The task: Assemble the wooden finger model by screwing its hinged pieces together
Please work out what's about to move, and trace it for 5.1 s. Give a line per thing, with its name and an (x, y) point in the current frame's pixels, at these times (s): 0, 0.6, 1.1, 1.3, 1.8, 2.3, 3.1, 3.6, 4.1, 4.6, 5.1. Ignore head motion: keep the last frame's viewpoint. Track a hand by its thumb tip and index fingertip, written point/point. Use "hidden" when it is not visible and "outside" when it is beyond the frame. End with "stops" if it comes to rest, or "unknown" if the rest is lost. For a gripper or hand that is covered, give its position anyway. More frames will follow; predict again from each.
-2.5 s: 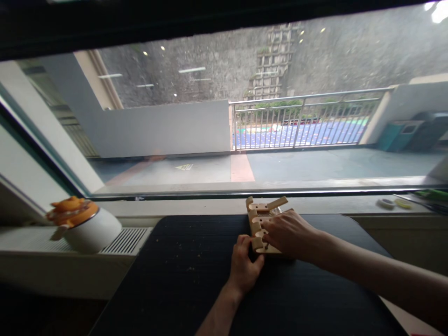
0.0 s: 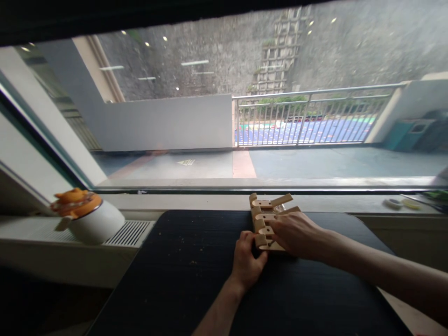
right hand: (276, 234)/(277, 236) (282, 236)/(274, 239) (283, 235)/(281, 236) (285, 236)/(277, 239) (283, 239)/(287, 245) (282, 240)/(277, 238) (280, 239)/(274, 230) (283, 241)/(280, 244) (287, 237)/(277, 236) (287, 238)/(284, 243) (291, 241)/(281, 243)

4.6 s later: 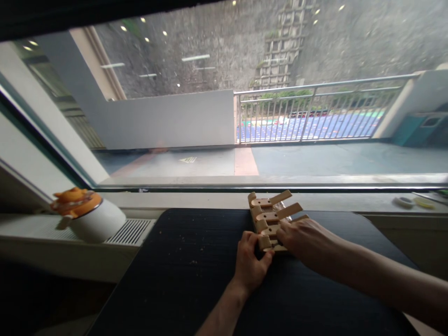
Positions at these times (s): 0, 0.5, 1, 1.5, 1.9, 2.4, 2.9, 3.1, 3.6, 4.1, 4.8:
small black-handled screwdriver: (279, 243) (282, 244) (288, 244) (308, 251) (292, 238) (285, 230) (276, 227) (280, 227) (281, 229) (277, 234) (278, 232)
right hand: (291, 240)/(287, 245) (296, 243)/(285, 246) (294, 236)/(300, 247) (313, 250)/(314, 244) (301, 237)/(299, 233) (284, 228)/(284, 230) (275, 227)/(276, 232) (276, 223)/(276, 226) (276, 223)/(271, 218) (278, 227)/(267, 217) (276, 229)/(267, 223)

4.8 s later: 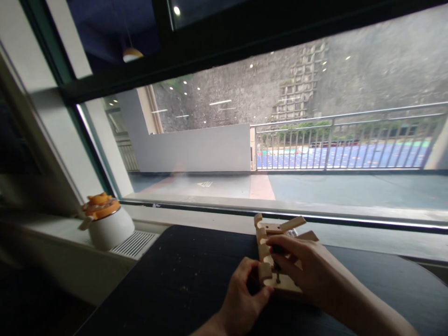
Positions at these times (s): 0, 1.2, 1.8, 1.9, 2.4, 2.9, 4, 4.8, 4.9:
right hand: (275, 252)/(265, 244) (284, 236)/(284, 242) (275, 243)/(275, 247) (273, 242)/(275, 246) (276, 244)/(267, 242) (276, 240)/(279, 248) (280, 251)/(267, 243) (280, 254)/(269, 238) (278, 252)/(277, 252)

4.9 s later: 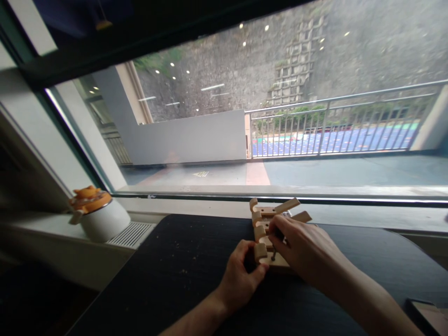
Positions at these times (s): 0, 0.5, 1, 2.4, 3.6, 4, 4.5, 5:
right hand: (273, 233)/(272, 233) (279, 236)/(264, 220) (274, 232)/(282, 238) (269, 228)/(272, 232) (278, 229)/(280, 234) (277, 239)/(262, 222) (275, 229)/(280, 232) (273, 232)/(271, 230)

